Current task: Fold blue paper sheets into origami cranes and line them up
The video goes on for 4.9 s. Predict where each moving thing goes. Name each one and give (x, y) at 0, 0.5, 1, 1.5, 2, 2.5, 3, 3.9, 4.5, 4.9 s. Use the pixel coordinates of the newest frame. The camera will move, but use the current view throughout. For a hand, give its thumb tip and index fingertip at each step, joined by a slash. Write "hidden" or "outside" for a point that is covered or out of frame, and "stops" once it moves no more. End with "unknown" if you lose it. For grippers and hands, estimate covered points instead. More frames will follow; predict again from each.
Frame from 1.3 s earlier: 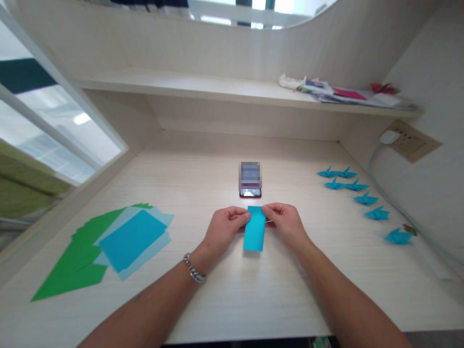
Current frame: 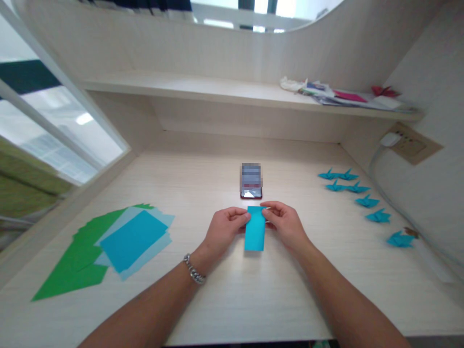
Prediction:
folded blue paper sheet: (254, 229) (254, 229) (253, 228) (254, 227) (256, 223) (261, 217) (258, 213) stops
right hand: (262, 212)/(261, 206) (262, 209)/(262, 212) (259, 213)/(259, 219) (258, 214)/(259, 222) (257, 215)/(259, 223) (263, 209)/(267, 220) (257, 214)/(258, 219) (257, 216)/(259, 224) stops

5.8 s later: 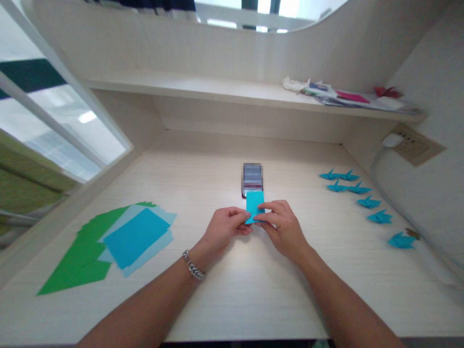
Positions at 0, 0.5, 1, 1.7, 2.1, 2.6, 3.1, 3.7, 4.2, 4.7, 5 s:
folded blue paper sheet: (254, 207) (259, 235) (259, 237) (259, 237) (258, 236) (258, 237) (258, 238) (258, 239) (258, 236) (257, 233) (256, 230)
left hand: (253, 215)/(252, 218) (257, 218)/(257, 219) (257, 218)/(258, 222) (258, 218)/(257, 221) (257, 218)/(257, 221) (257, 219)/(259, 218) (257, 220)/(256, 212) (257, 220)/(255, 215) (255, 219)/(254, 213) (253, 216)/(251, 209) (252, 214)/(249, 208)
right hand: (261, 222)/(253, 221) (261, 218)/(260, 220) (261, 217)/(259, 214) (260, 217)/(258, 214) (261, 217)/(258, 211) (260, 218)/(257, 213) (259, 218)/(257, 213) (259, 220)/(256, 214) (263, 214)/(261, 210) (261, 212)/(263, 218) (259, 215)/(261, 223)

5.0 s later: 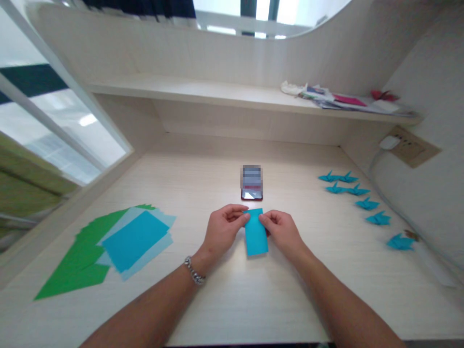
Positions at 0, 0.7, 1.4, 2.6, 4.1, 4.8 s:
folded blue paper sheet: (255, 232) (254, 226) (254, 221) (250, 224) (253, 228) (256, 232)
left hand: (251, 216)/(249, 209) (247, 212)/(243, 204) (246, 210)/(242, 203) (246, 212)/(245, 214) (250, 217)/(250, 220) (254, 221)/(255, 224)
right hand: (258, 217)/(260, 225) (257, 218)/(260, 225) (261, 216)/(261, 222) (261, 218)/(262, 223) (270, 224)/(267, 226) (261, 224)/(259, 227)

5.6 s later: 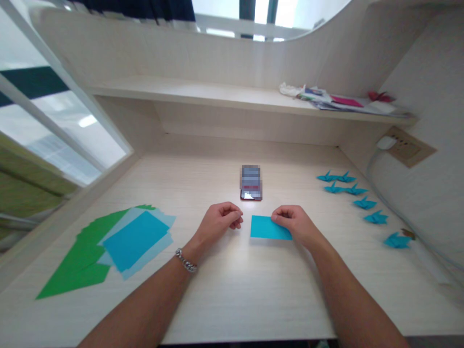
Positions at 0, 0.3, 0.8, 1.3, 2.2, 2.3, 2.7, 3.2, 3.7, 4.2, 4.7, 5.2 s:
folded blue paper sheet: (270, 228) (256, 222) (251, 213) (247, 228) (245, 235) (244, 235) (245, 236) (245, 235) (245, 236) (246, 239) stops
left hand: (242, 216)/(246, 218) (248, 216)/(249, 217) (243, 209)/(242, 210) (252, 224)/(252, 225) (253, 223)/(252, 218) (252, 222)/(252, 217) (250, 222)/(253, 220) (252, 222)/(254, 217) (250, 224)/(253, 222) (250, 227)/(256, 227) stops
right hand: (271, 219)/(271, 223) (268, 213)/(269, 214) (267, 211)/(265, 214) (261, 220)/(260, 224) (260, 224)/(256, 221) (261, 225)/(257, 220) (263, 224)/(260, 217) (263, 221)/(261, 216) (263, 223)/(261, 217) (259, 222)/(256, 222) (259, 226)/(256, 226) (260, 228)/(256, 228)

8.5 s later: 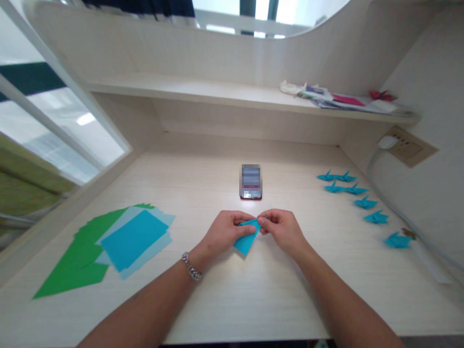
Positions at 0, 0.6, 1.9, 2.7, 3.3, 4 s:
folded blue paper sheet: (246, 237) (246, 239) (247, 230) (246, 227) (244, 226) (249, 234)
left hand: (256, 230)/(258, 221) (256, 224)/(255, 228) (252, 219)/(252, 225) (251, 218)/(251, 224) (248, 216)/(247, 220) (254, 225)/(255, 230)
right hand: (258, 219)/(257, 222) (257, 221)/(255, 226) (258, 218)/(258, 222) (258, 220)/(257, 224) (261, 218)/(261, 222) (259, 229)/(257, 234)

